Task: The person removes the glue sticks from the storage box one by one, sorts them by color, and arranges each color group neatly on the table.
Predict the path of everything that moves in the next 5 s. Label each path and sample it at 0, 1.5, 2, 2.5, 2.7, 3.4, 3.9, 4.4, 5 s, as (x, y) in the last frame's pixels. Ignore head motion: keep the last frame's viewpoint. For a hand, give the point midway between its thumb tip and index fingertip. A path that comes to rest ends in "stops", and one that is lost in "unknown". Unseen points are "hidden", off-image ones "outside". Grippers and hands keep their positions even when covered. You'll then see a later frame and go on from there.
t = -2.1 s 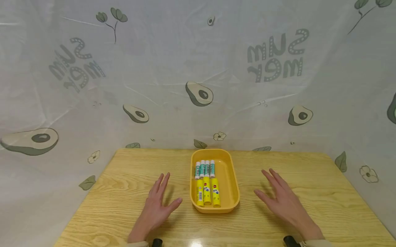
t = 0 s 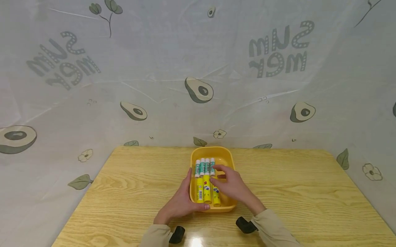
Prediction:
large yellow glue stick: (216, 192) (216, 188) (218, 179) (230, 177) (236, 179) (252, 186) (255, 192) stops
small green and white glue stick: (212, 166) (218, 165) (224, 167) stops
right hand: (215, 174) (215, 180) (218, 171) (231, 168) (237, 169) (253, 176) (256, 183) (257, 186) (256, 186)

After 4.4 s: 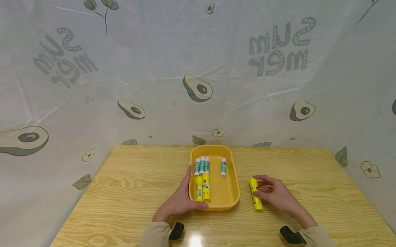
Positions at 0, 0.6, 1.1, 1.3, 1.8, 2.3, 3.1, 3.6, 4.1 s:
large yellow glue stick: (256, 194) (256, 196) (256, 197) (254, 196) (252, 195) (245, 192) stops
right hand: (256, 185) (256, 186) (257, 186) (257, 186) (257, 184) (259, 179) (251, 171) (239, 169) (226, 171)

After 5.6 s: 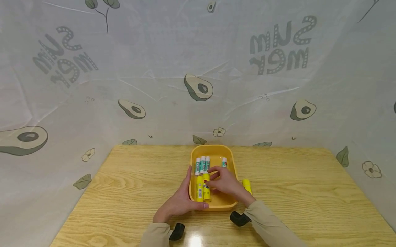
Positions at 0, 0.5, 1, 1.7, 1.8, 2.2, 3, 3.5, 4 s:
large yellow glue stick: (207, 187) (207, 187) (207, 191) (209, 192) (209, 192) (208, 190) (208, 182) (216, 180) (229, 178)
right hand: (210, 179) (209, 181) (209, 184) (209, 184) (209, 184) (208, 181) (211, 171) (219, 168) (232, 165)

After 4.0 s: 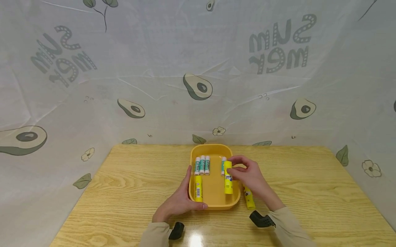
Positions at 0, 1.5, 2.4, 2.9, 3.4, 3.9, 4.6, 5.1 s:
large yellow glue stick: (228, 178) (257, 186) (259, 192) (257, 192) (256, 192) stops
right hand: (232, 165) (260, 172) (261, 181) stops

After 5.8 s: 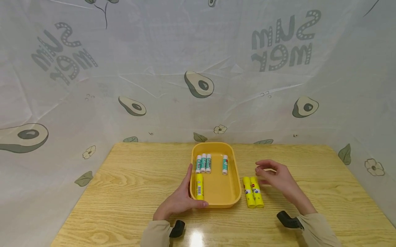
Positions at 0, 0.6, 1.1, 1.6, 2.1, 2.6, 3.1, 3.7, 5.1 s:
large yellow glue stick: (199, 187) (199, 187) (199, 187) (199, 187) (199, 187) (199, 187) (200, 186) (204, 189) (208, 178)
right hand: (259, 167) (249, 162) (236, 164) (224, 167) (213, 171) (206, 175) (203, 178) (206, 180) (209, 167)

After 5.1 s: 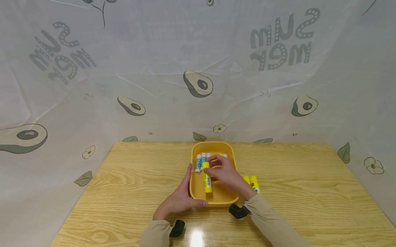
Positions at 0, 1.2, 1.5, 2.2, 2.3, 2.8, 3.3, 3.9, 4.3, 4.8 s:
large yellow glue stick: (207, 178) (235, 171) (242, 172) (258, 176) (259, 177) (264, 181) (267, 185) (266, 187) stops
right hand: (209, 166) (238, 157) (245, 158) (259, 162) (261, 163) (265, 167) (268, 171) (266, 174) (266, 176) (266, 179)

